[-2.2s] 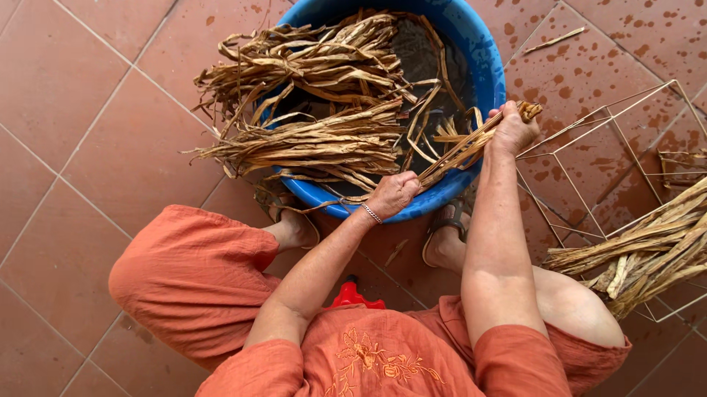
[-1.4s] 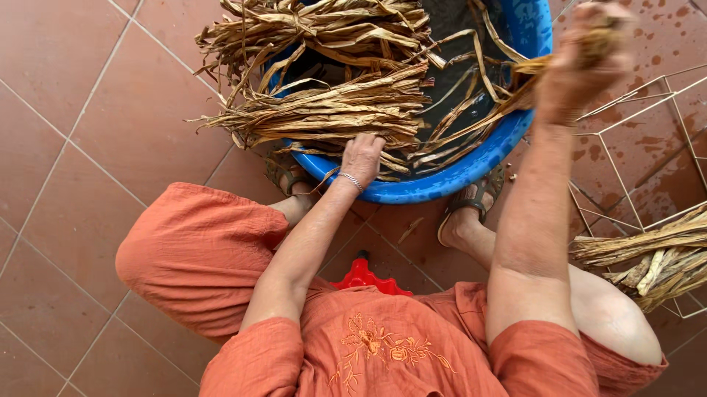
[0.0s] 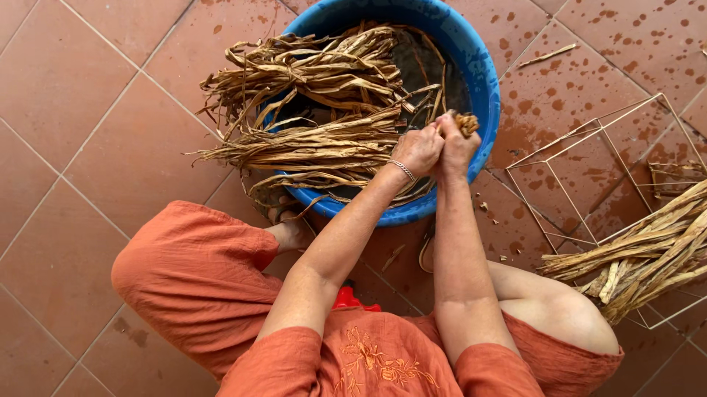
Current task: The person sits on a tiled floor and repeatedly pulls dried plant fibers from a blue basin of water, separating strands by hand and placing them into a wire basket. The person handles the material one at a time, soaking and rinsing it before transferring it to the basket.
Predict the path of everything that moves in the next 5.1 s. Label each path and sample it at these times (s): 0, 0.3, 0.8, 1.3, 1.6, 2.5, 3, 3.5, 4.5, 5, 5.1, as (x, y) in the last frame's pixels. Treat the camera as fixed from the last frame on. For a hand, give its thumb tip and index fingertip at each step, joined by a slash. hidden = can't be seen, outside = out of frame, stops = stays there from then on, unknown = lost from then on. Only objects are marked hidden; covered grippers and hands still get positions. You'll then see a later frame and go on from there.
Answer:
thick bunch of wet plant fibers: (458, 130) (470, 144) (480, 149) (498, 148) (513, 151) (456, 143) (463, 108) (472, 52) (465, 70) (485, 58) (497, 60)
left hand: (440, 136)/(433, 144) (448, 163)/(441, 166) (436, 184)/(432, 188) (407, 207)/(404, 211) (378, 221)/(374, 224) (389, 215)/(384, 211) (378, 191)/(376, 183) (368, 144)/(367, 136) (457, 129)/(432, 23) (442, 122)/(442, 112) (431, 130)/(429, 119)
right hand: (447, 115)/(445, 116) (493, 108)/(495, 110) (528, 108)/(536, 107) (575, 109)/(586, 107) (618, 111)/(629, 109) (452, 124)/(457, 127) (472, 73)/(473, 76) (496, 46)/(500, 33) (462, 10)/(465, 28) outside unknown

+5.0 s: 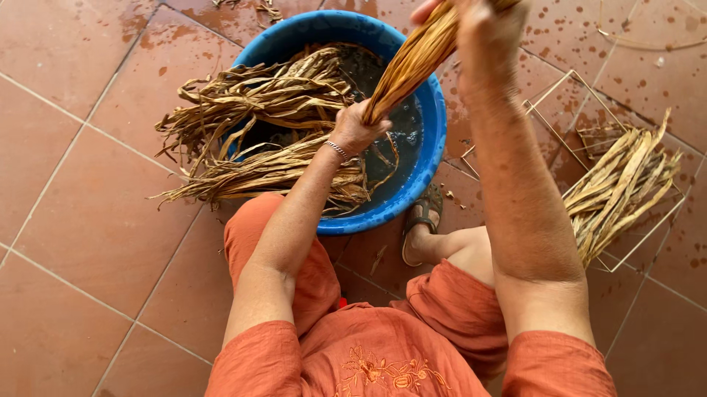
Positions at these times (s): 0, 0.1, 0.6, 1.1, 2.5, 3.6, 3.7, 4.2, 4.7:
thick bunch of wet plant fibers: (411, 64) (424, 64) (438, 131) (677, 190) hidden hidden hidden hidden hidden
single plant fiber strand: (392, 160) (392, 160) (392, 160) (392, 160) (390, 149) (362, 145) (360, 145) (356, 136) (244, 159)
left hand: (388, 126)/(387, 118) (381, 135)/(377, 126) (341, 153)/(346, 141) (564, 107)/(616, 58) (336, 205)/(332, 200) (356, 178)/(358, 173) (362, 179)/(365, 182) (341, 169)/(349, 178) (243, 168)/(241, 164)

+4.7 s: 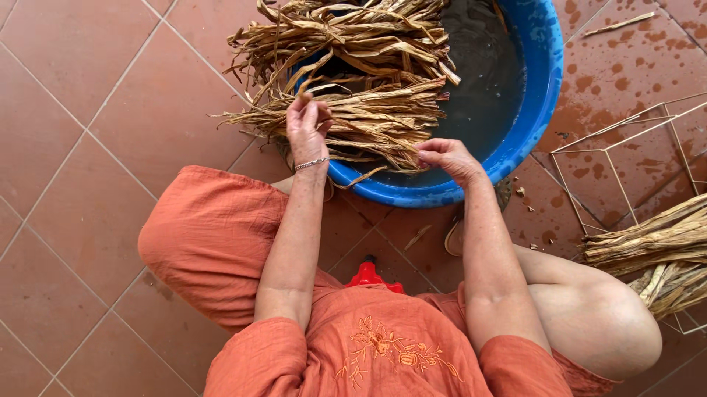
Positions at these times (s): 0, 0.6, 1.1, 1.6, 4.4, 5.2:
thin bunch of wet plant fibers: hidden hidden hidden (433, 152) hidden (452, 84)
left hand: (311, 103)/(309, 98) (386, 136)/(375, 142) (418, 146)/(424, 138) (422, 166)/(428, 150) (378, 179)/(376, 173) (398, 102)/(407, 101)
right hand: (419, 154)/(415, 150) (434, 141)/(434, 134) (390, 184)/(388, 175) (452, 124)/(442, 126) unknown

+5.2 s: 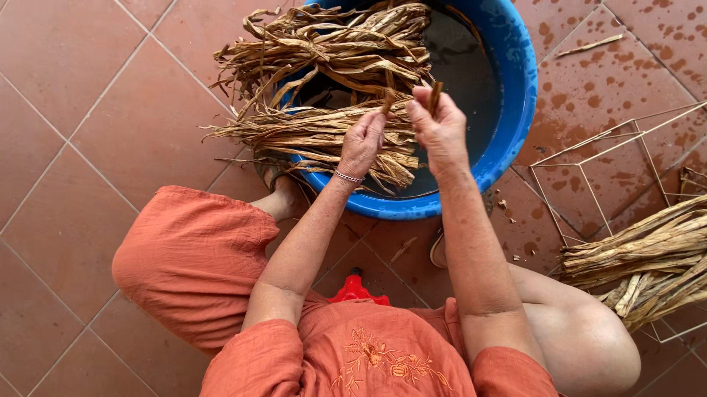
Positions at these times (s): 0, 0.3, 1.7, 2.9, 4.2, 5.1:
thin bunch of wet plant fibers: (434, 101) (420, 109) (533, 158) (465, 113) (496, 160) (516, 146)
left hand: (383, 118)/(392, 117) (403, 121)/(409, 126) (375, 196)/(374, 194) (447, 126)/(452, 130) (454, 185)/(448, 186) (361, 201)/(360, 195)
right hand: (411, 103)/(413, 93) (410, 106)/(399, 109) (704, 93)/(687, 96) (451, 111)/(448, 109) (570, 121)/(564, 120) (642, 72)/(637, 78)

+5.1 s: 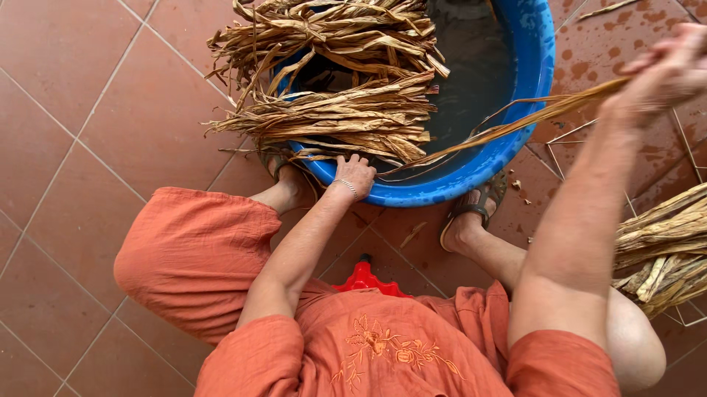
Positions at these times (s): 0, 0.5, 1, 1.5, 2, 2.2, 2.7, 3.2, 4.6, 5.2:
thin bunch of wet plant fibers: (536, 117) (451, 124) (468, 107) (470, 82) (520, 102) (535, 102) (540, 100) (560, 78) (464, 96) (441, 60)
left hand: (370, 182)/(369, 177) (394, 148)/(396, 143) (419, 104)/(421, 99) (468, 79)/(463, 87) (509, 122)/(503, 123) (491, 139)/(483, 140) (444, 157)/(439, 160) (388, 170)/(393, 161) (392, 114)/(393, 116) (432, 55)/(431, 65)
right hand: (686, 23)/(679, 31) (447, 110)/(442, 109) (469, 79)/(466, 84) (474, 70)/(463, 70) (582, 48)/(570, 53) (612, 47)/(609, 48) (700, 24)/(694, 25) outside (459, 73)/(446, 77) (441, 45)/(426, 48)

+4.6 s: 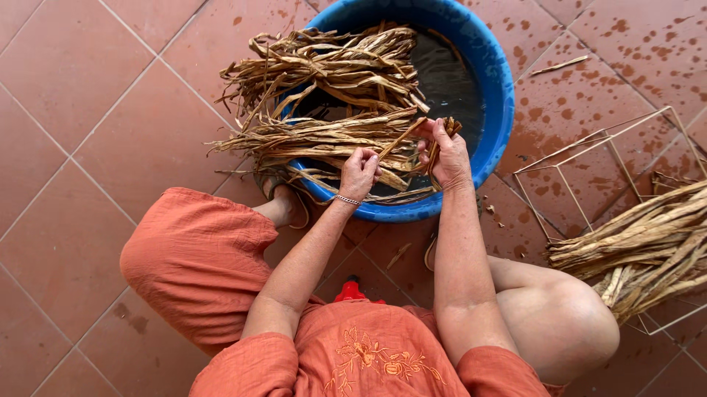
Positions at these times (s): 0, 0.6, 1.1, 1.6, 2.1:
thin bunch of wet plant fibers: (440, 141) (420, 110) (462, 110) (516, 113) (525, 119)
left hand: (378, 154)/(378, 156) (412, 106)/(412, 115) (445, 122)/(442, 132) (473, 142)/(476, 149) (442, 172)/(442, 181)
right hand: (435, 122)/(424, 125) (419, 99)/(407, 101) (493, 68)/(480, 73) (600, 35)/(584, 44) (660, 43)/(639, 44)

